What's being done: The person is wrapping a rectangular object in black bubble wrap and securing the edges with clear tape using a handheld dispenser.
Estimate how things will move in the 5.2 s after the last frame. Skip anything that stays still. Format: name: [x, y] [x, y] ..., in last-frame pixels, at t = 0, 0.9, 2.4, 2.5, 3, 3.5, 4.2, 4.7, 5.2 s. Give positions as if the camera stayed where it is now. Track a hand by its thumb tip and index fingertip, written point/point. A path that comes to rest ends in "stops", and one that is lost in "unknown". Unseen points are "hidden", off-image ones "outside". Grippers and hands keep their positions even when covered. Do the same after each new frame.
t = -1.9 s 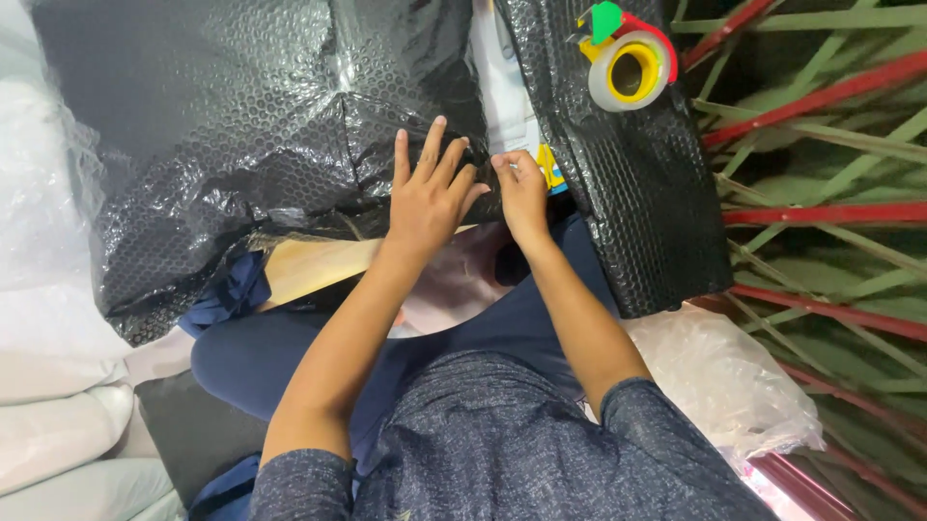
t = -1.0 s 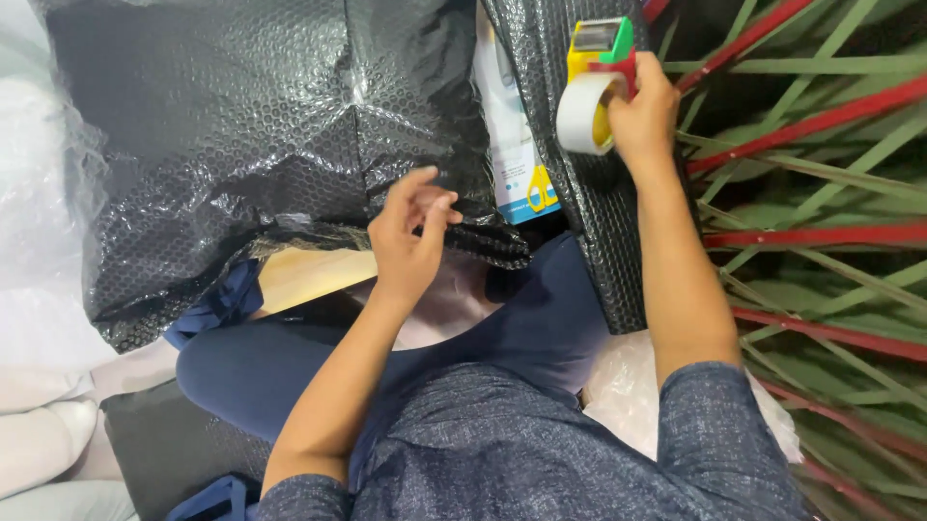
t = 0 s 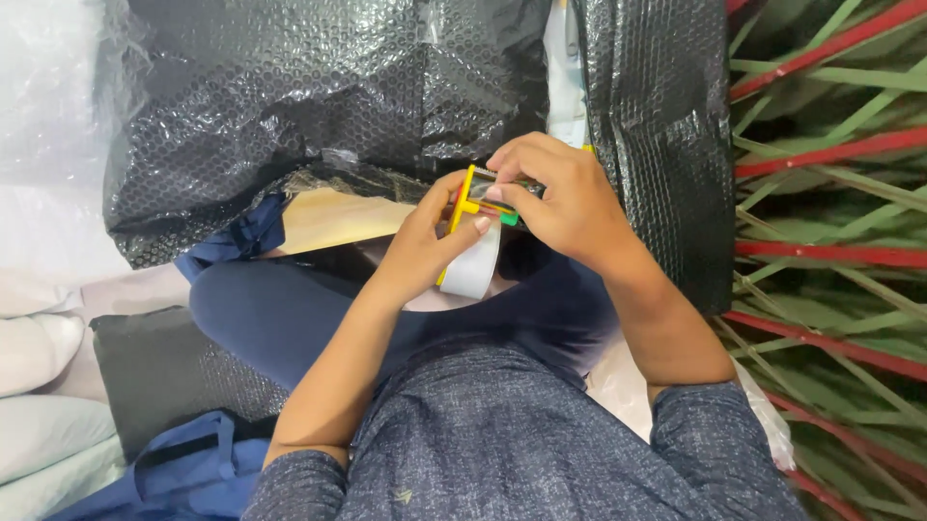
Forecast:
yellow, red and green tape dispenser with clear tape: [477, 232] [452, 251] [438, 249] [440, 247] [433, 231] [455, 134] [672, 49] [683, 86] [683, 86]
short piece of clear tape: hidden [471, 190] hidden hidden hidden hidden hidden [611, 139] [480, 253]
left hand: [497, 221]/[478, 172] [462, 227]/[467, 205] [455, 233]/[453, 210] [457, 234]/[451, 207] [452, 245]/[436, 206] [396, 114]/[442, 91] [494, 48]/[526, 32] [489, 199]/[494, 167] [482, 256]/[481, 247]
right hand: [493, 188]/[502, 191] [471, 190]/[479, 196] [458, 205]/[460, 213] [459, 208]/[463, 215] [453, 171]/[457, 178] [475, 212]/[486, 212] [649, 109]/[661, 115] [617, 130]/[632, 132] [473, 275]/[480, 216]

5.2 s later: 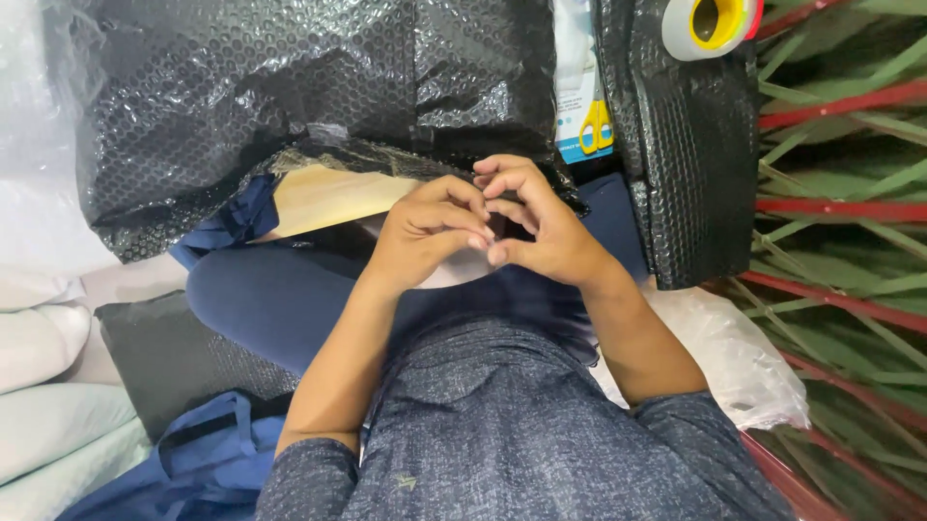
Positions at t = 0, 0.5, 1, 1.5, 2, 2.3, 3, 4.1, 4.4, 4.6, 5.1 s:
package wrapped in black bubble wrap: [311, 80] [311, 80] [311, 80] [349, 63] [328, 23] [329, 13] [319, 3] [327, 2] stops
short piece of clear tape: [490, 239] [448, 269] [479, 244] hidden hidden hidden hidden [584, 73] [569, 60] [563, 56] [552, 58]
left hand: [492, 243]/[491, 233] [444, 273]/[438, 196] [479, 243]/[480, 236] [518, 188]/[527, 148] [570, 144]/[559, 94] [583, 133]/[550, 103] [551, 104]/[568, 80] [528, 115]/[542, 68] [536, 110]/[549, 66] [537, 109]/[549, 66] [546, 107]/[566, 58]
right hand: [483, 262]/[487, 196] [454, 260]/[440, 257] [484, 244]/[483, 241] [576, 187]/[627, 171] [577, 108]/[620, 85] [571, 91]/[608, 81] [552, 69]/[585, 54] [584, 65]/[594, 58] [573, 61]/[576, 57] [565, 61]/[577, 52] [550, 62]/[582, 41]

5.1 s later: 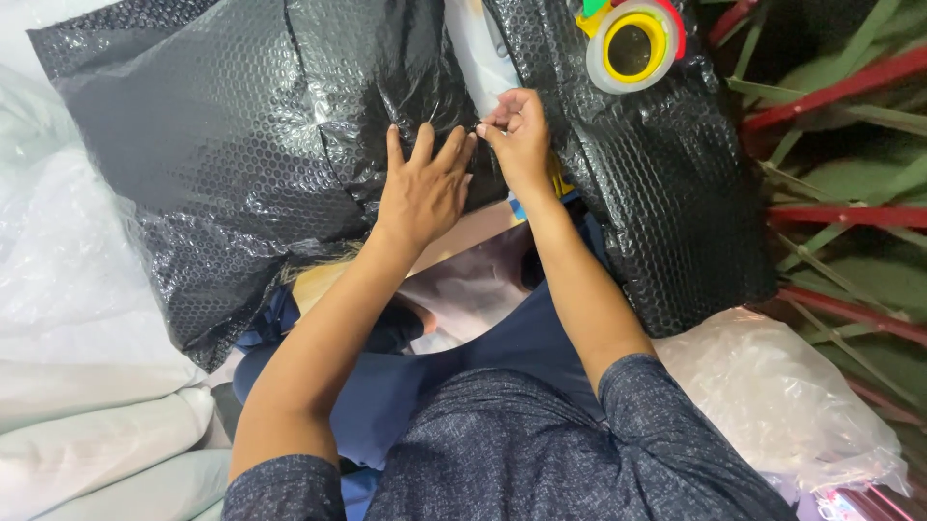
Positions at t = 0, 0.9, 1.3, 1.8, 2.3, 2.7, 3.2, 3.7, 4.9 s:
package wrapped in black bubble wrap: [278, 140] [279, 140] [281, 139] [278, 137] [277, 137] [278, 141] [265, 141] [276, 169] [306, 190]
left hand: [468, 178]/[473, 130] [466, 173]/[465, 134] [465, 175]/[466, 135] [464, 174]/[461, 133] [464, 172]/[461, 133] [464, 174]/[461, 133] [463, 171]/[460, 131] [213, 281]/[179, 263] [213, 377]/[216, 376]
right hand: [480, 127]/[501, 102] [482, 119]/[485, 115] [476, 122]/[483, 117] [471, 125]/[481, 118] [485, 125]/[479, 120] [475, 143]/[463, 119] [476, 148]/[464, 115] [420, 214]/[408, 161] [465, 153]/[423, 110]

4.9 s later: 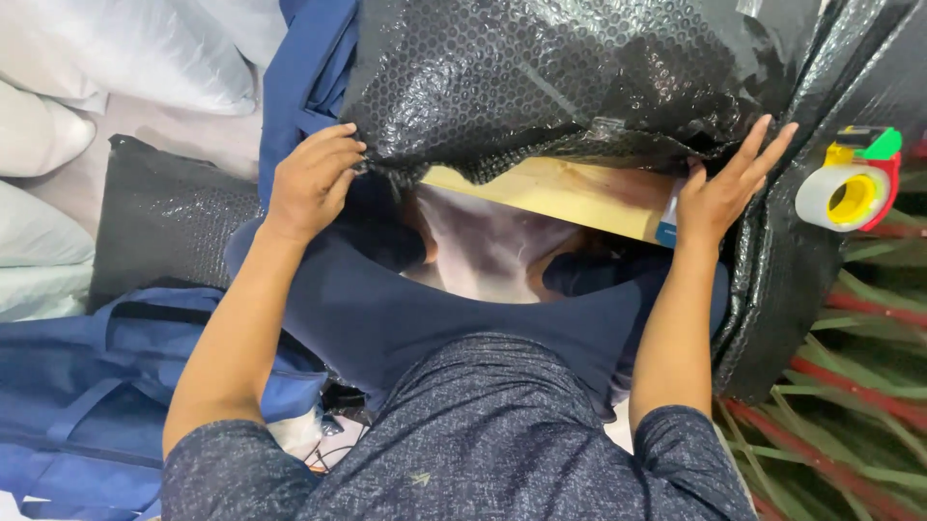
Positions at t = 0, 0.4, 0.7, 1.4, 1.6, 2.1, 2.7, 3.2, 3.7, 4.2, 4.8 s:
yellow, red and green tape dispenser with clear tape: [850, 182] [850, 182] [850, 182] [850, 182] [850, 182] [847, 178] [905, 172] [574, 243] [560, 266] [537, 273] [523, 283]
package wrapped in black bubble wrap: [565, 69] [565, 60] [567, 60] [567, 49] [558, 38] [576, 28] [563, 126] stops
left hand: [347, 160]/[356, 163] [326, 116]/[344, 119] [321, 103]/[337, 104] [329, 111]/[340, 124] [336, 107]/[347, 119] [339, 118]/[351, 112] [373, 167]/[360, 134] [620, 251]/[603, 185] [598, 280]/[573, 215] [569, 240]/[562, 227] [555, 257]/[552, 245]
right hand: [709, 167]/[768, 119] [699, 177]/[754, 130] [483, 159]/[496, 134] [529, 126]/[548, 115] [556, 145]/[579, 132] [883, 208]/outside outside [597, 243]/[609, 221] [607, 248]/[617, 243] [582, 242]/[591, 249] [572, 244]/[572, 251]

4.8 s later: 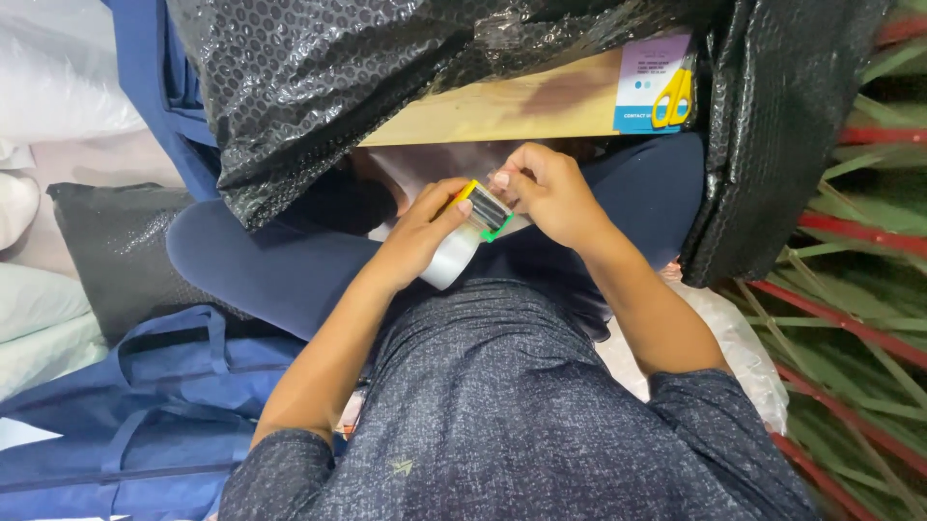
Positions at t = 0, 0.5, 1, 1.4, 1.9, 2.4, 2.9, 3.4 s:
yellow, red and green tape dispenser with clear tape: [465, 232] [453, 246] [452, 248] [450, 246] [454, 224] [491, 194] [605, 140] outside
left hand: [473, 202]/[476, 184] [465, 225]/[474, 215] [467, 230]/[470, 213] [465, 224]/[470, 211] [468, 220]/[464, 196] [474, 219]/[472, 160] [552, 100]/[578, 76] [536, 132]/[562, 107]
right hand: [500, 176]/[503, 183] [490, 198]/[493, 204] [482, 218]/[483, 213] [480, 207]/[482, 208] [471, 201]/[471, 197] [516, 151]/[517, 148] [568, 209]/[557, 213] [802, 54]/[800, 56]

